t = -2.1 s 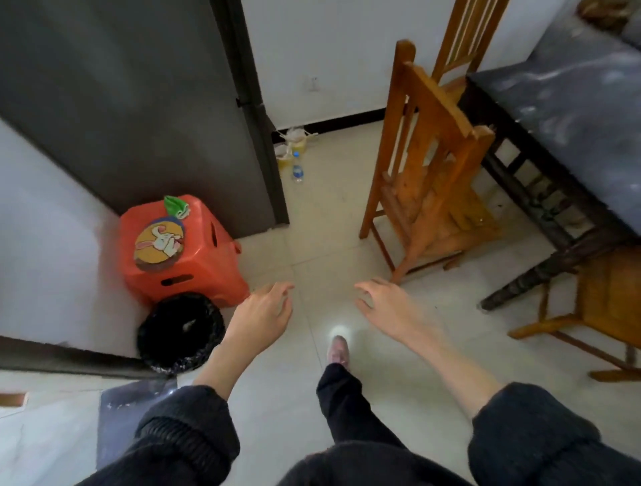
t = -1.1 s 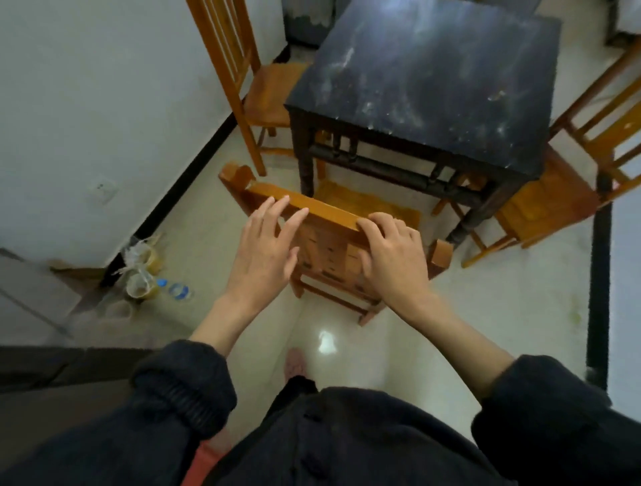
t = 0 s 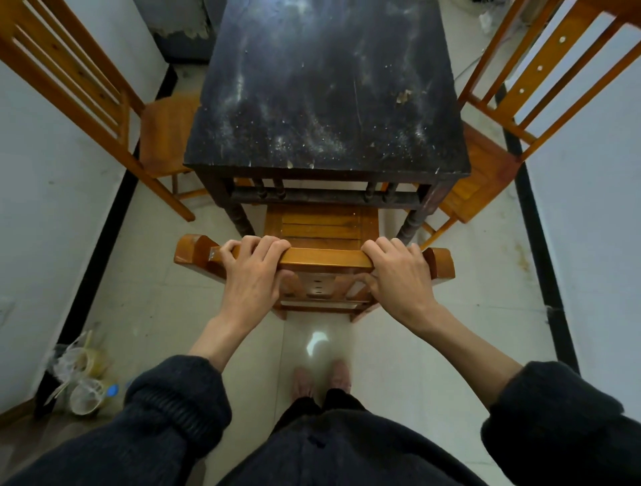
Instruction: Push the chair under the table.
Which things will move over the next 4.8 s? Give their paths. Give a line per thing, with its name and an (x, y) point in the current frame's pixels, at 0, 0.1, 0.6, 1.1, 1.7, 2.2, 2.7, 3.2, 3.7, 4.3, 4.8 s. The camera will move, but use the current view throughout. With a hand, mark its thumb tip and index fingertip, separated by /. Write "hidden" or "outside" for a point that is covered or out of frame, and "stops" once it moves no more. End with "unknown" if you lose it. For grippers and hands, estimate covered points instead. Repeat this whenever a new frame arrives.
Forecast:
wooden slat-back chair: (319, 271) (319, 266) (323, 255) (325, 248) (429, 193) stops
wooden slat-back chair: (501, 135) (501, 135) (501, 135) (501, 135) (501, 135) (501, 135) (501, 135) (501, 135) (491, 123) (488, 122) (482, 111)
left hand: (286, 269)/(285, 248) (287, 261)/(286, 240) (291, 239)/(291, 218) (295, 234)/(294, 212) (432, 209)/(435, 180) (571, 228)/(567, 209) (592, 110)/(579, 104) (580, 32)/(568, 31) outside outside outside
right hand: (356, 275)/(365, 257) (355, 266)/(363, 247) (355, 243)/(364, 225) (357, 235)/(365, 216) (503, 217)/(501, 203) (630, 228)/(618, 214) (634, 94)/(620, 89) outside outside/(573, 0) outside outside

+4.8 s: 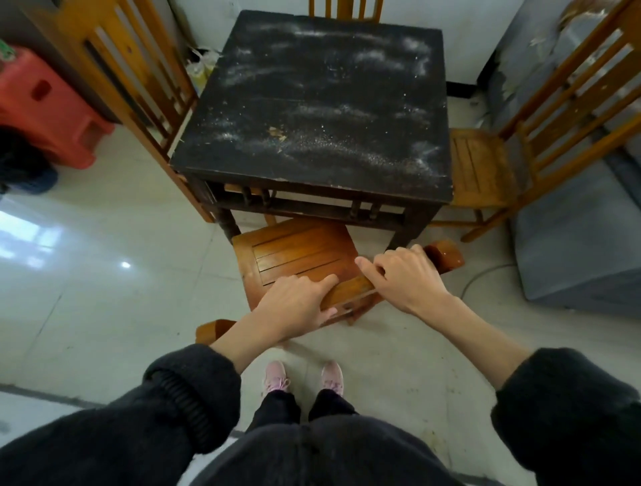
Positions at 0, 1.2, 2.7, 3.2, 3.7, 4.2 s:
wooden slat-back chair: (320, 286) (313, 273) (314, 263) (311, 269) stops
left hand: (343, 302)/(339, 276) (277, 263)/(276, 242) (283, 254)/(282, 237) (416, 187)/(415, 184) (535, 172)/(530, 170) (585, 99)/(577, 97)
right hand: (358, 259)/(373, 279) (326, 267)/(346, 253) (324, 253)/(337, 243) (469, 205)/(467, 190) (586, 177)/(574, 169) outside/(639, 66)

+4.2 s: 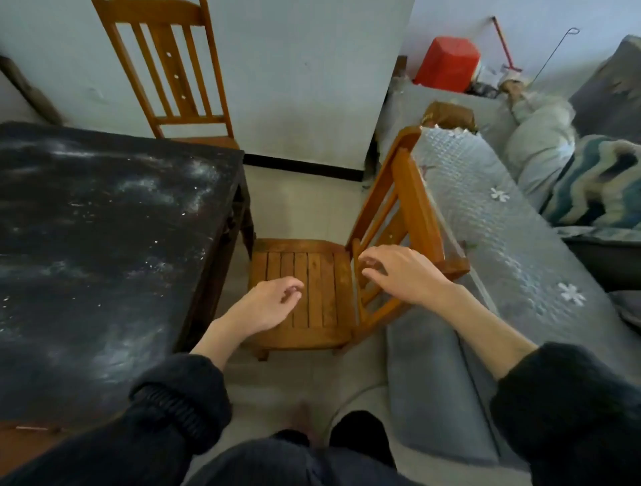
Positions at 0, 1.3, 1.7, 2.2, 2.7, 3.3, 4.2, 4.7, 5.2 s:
wooden slat-back chair: (351, 276) (310, 278) (294, 283) (297, 294) (285, 284) (278, 284) (272, 287) (264, 285) (264, 285)
left hand: (300, 293)/(305, 280) (392, 246)/(366, 219) (366, 264)/(345, 234) (360, 249)/(349, 244) (342, 217)/(326, 218) (318, 215)/(303, 218) (322, 200)/(300, 208) (280, 113)/(273, 116) (280, 75)/(272, 79)
right hand: (361, 267)/(357, 256) (388, 218)/(378, 200) (365, 237)/(354, 218) (369, 228)/(360, 213) (344, 205)/(336, 188) (324, 202)/(317, 182) (319, 195)/(305, 189) (306, 98)/(299, 102) (301, 59)/(296, 64)

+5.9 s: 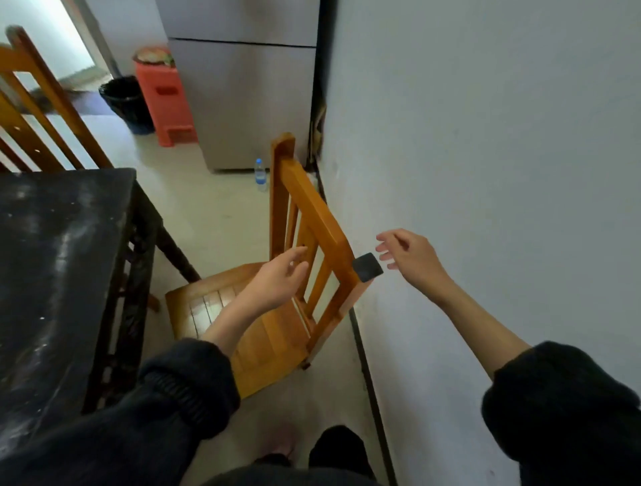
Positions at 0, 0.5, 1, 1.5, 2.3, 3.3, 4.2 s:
wooden chair with black-capped post: (285, 301) (280, 288) (234, 302) (229, 309) (228, 305) (207, 296) (220, 289)
left hand: (309, 258)/(306, 241) (345, 227)/(309, 189) (298, 262)/(270, 220) (289, 269)/(266, 243) (267, 230)/(254, 233) (220, 227)/(203, 224) (191, 200)/(182, 210)
right hand: (385, 233)/(374, 238) (329, 195)/(302, 176) (279, 225)/(265, 216) (281, 244)/(270, 227) (266, 216)/(251, 209) (220, 207)/(205, 204) (188, 184)/(170, 191)

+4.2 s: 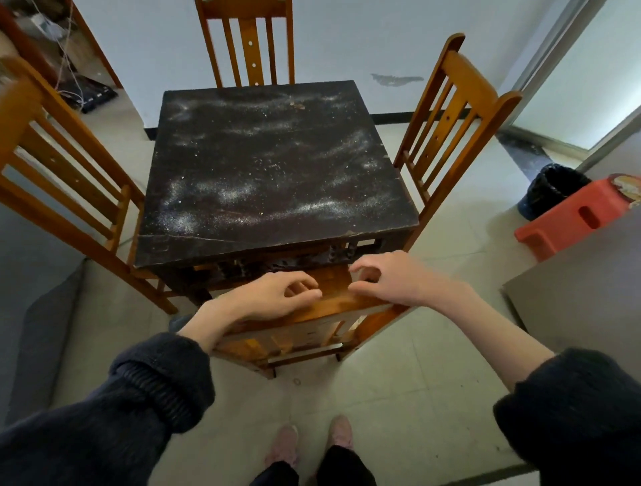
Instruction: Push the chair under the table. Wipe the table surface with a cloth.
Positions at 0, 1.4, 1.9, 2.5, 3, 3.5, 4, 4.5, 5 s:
green cloth: hidden outside outside outside (635, 188) (573, 127) (459, 66) (376, 63) (308, 70)
left hand: (322, 294)/(323, 286) (624, 121)/(618, 127) (630, 122)/(633, 125) (609, 183)/(628, 188) (621, 168)/(620, 177) (596, 124)/(591, 134) (495, 67)/(487, 73) (403, 57)/(393, 62) (335, 73)/(326, 79)
right hand: (343, 285)/(344, 269) (639, 136)/(635, 141) outside outside (638, 179)/(637, 188) (580, 119)/(581, 129) (467, 61)/(460, 66) (381, 58)/(371, 62) (312, 65)/(300, 68)

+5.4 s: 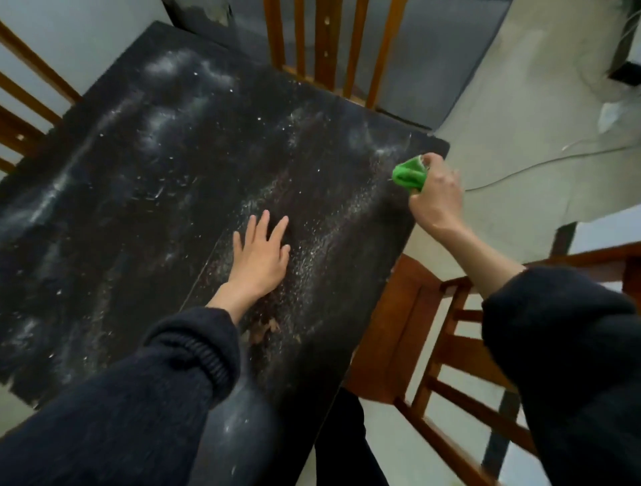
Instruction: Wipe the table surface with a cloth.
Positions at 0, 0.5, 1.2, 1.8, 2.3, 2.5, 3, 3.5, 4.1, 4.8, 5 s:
green cloth: (411, 174) (396, 143) (419, 141) (399, 151) (362, 133) (294, 217) (372, 99) (270, 212) (277, 142) (295, 76) (231, 161)
left hand: (285, 243)/(282, 215) (291, 214)/(284, 190) (288, 219)/(283, 191) (277, 208)/(275, 185) (270, 206)/(263, 181) (248, 201)/(244, 178) (242, 209)/(230, 187) (212, 205)/(206, 182) (211, 201)/(201, 182) (190, 190)/(179, 172) (171, 184)/(162, 166)
right hand: (419, 191)/(426, 159) (408, 152)/(408, 132) (427, 150)/(432, 133) (395, 151)/(405, 136) (368, 142)/(372, 124) (302, 224)/(298, 205) (379, 112)/(388, 90) (264, 213)/(263, 213) (286, 145)/(279, 131) (301, 85)/(306, 74) (245, 162)/(235, 152)

